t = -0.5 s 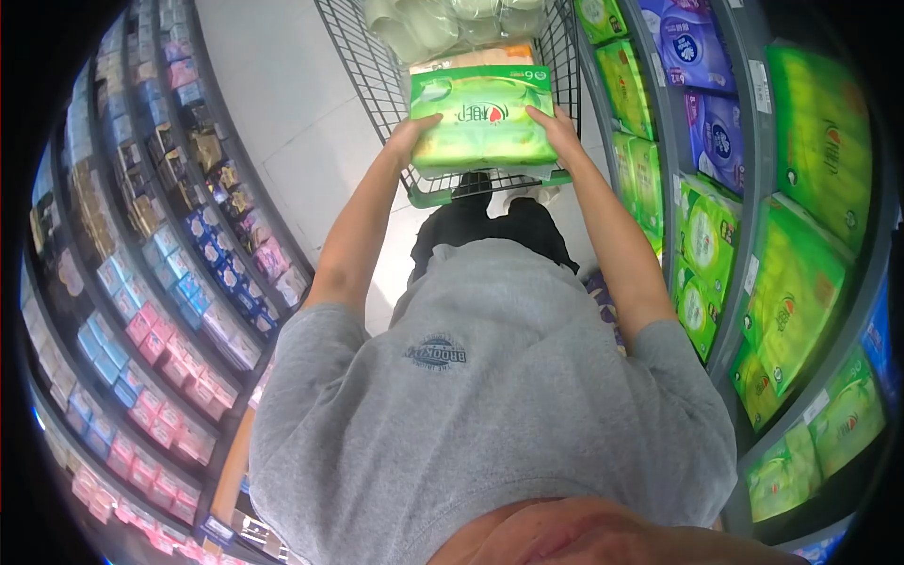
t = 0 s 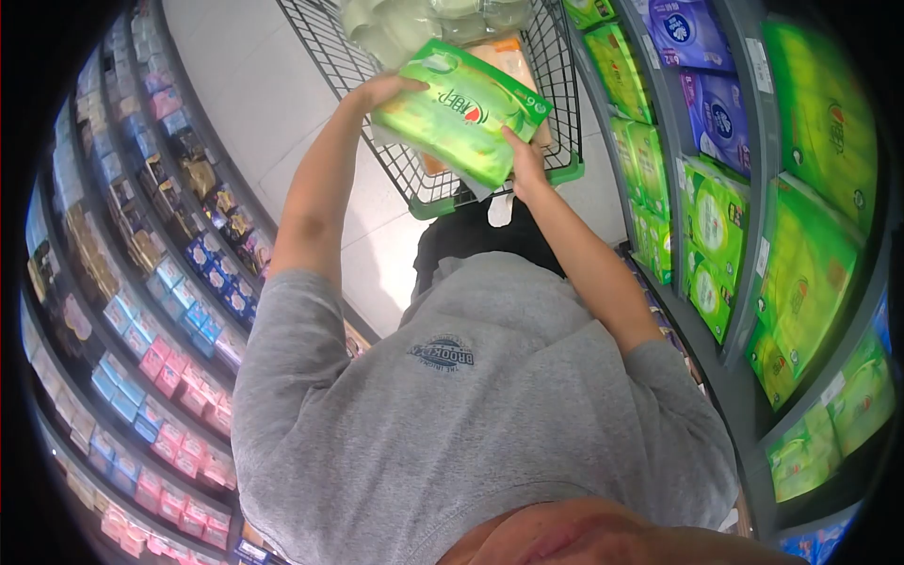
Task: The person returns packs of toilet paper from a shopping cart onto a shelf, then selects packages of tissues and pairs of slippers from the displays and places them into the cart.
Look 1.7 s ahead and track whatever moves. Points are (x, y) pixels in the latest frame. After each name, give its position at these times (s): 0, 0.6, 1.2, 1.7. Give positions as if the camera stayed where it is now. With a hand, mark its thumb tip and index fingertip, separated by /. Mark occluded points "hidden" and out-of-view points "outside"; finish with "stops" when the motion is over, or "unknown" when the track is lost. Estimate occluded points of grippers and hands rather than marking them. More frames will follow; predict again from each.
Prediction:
green tissue pack: (460, 110) (437, 106) stops
left hand: (426, 86)/(422, 85) (429, 124)/(425, 95) (475, 160)/(474, 147) (731, 246)/(746, 235)
right hand: (503, 129)/(504, 124) (443, 173)/(441, 171) (586, 209)/(580, 204) (691, 295)/(695, 283)

